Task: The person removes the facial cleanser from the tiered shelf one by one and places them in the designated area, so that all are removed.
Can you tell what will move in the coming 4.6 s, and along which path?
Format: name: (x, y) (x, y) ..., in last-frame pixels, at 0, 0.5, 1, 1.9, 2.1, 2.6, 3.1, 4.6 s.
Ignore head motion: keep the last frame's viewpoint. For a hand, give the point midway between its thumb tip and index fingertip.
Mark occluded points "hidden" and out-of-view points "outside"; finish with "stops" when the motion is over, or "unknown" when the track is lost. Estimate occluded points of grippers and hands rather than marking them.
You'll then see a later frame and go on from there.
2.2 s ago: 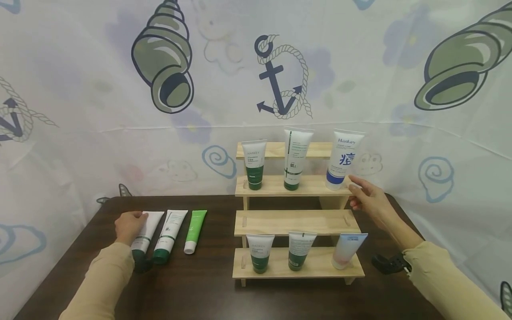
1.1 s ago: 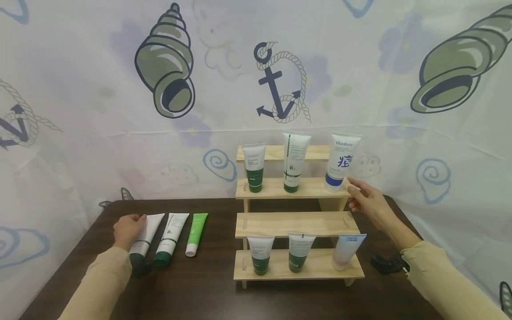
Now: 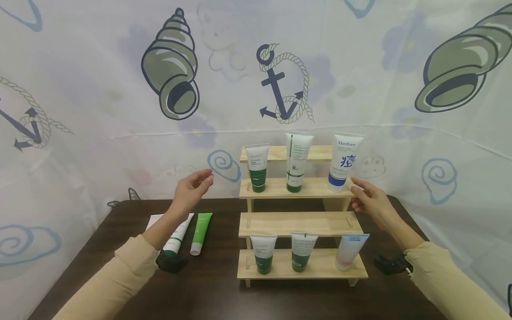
short white and dark green tube: (258, 168) (258, 168) (258, 168) (257, 168) (257, 169) (238, 167) (207, 179) (137, 215)
left hand: (206, 174) (232, 164) (244, 159) (251, 160) (250, 160) (230, 159) (199, 169) (130, 205)

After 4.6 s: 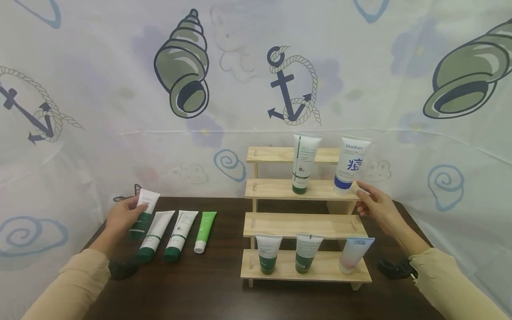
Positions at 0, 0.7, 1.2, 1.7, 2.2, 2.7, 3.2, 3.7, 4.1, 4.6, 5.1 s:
short white and dark green tube: (144, 211) (132, 224) (134, 227) stops
left hand: (138, 201) (126, 214) (127, 216) (131, 217) (127, 220) (126, 221) (125, 222) (122, 221) (130, 208) (170, 185) (210, 177)

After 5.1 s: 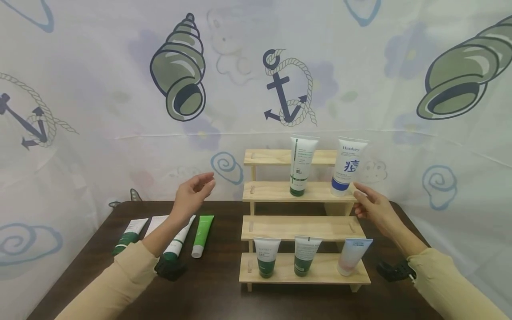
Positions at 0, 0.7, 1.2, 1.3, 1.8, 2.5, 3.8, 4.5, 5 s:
tall white tube with green stripes and cap: (301, 166) (301, 166) (301, 166) (301, 166) (301, 166) (300, 166) (295, 167) (267, 167) (236, 170)
left hand: (208, 178) (245, 166) (266, 154) (269, 153) (282, 152) (289, 154) (288, 155) (258, 153) (225, 158)
right hand: (348, 187) (346, 183) (344, 177) (344, 177) (346, 182) stops

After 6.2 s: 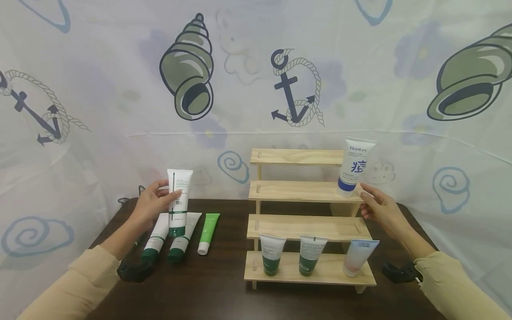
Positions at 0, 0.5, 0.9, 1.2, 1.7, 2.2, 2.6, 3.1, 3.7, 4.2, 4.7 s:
tall white tube with green stripes and cap: (178, 203) (162, 210) (147, 213) (137, 217) (125, 221) (110, 225) (105, 230) (107, 233) (112, 234) stops
left hand: (171, 186) (154, 193) (143, 198) (133, 201) (121, 206) (109, 211) (104, 216) (106, 219) (111, 220) (110, 221) (107, 223)

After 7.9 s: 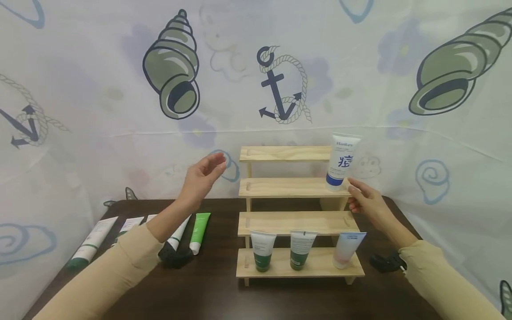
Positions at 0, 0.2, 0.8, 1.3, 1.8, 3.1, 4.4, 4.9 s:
white tube with blue band and Chinese character: (341, 163) (341, 163) (341, 163) (341, 163) (340, 162) (338, 163) (283, 157) (237, 170)
left hand: (217, 160) (243, 156) (302, 154) (322, 151) (327, 149) (330, 153) (272, 146) (226, 160)

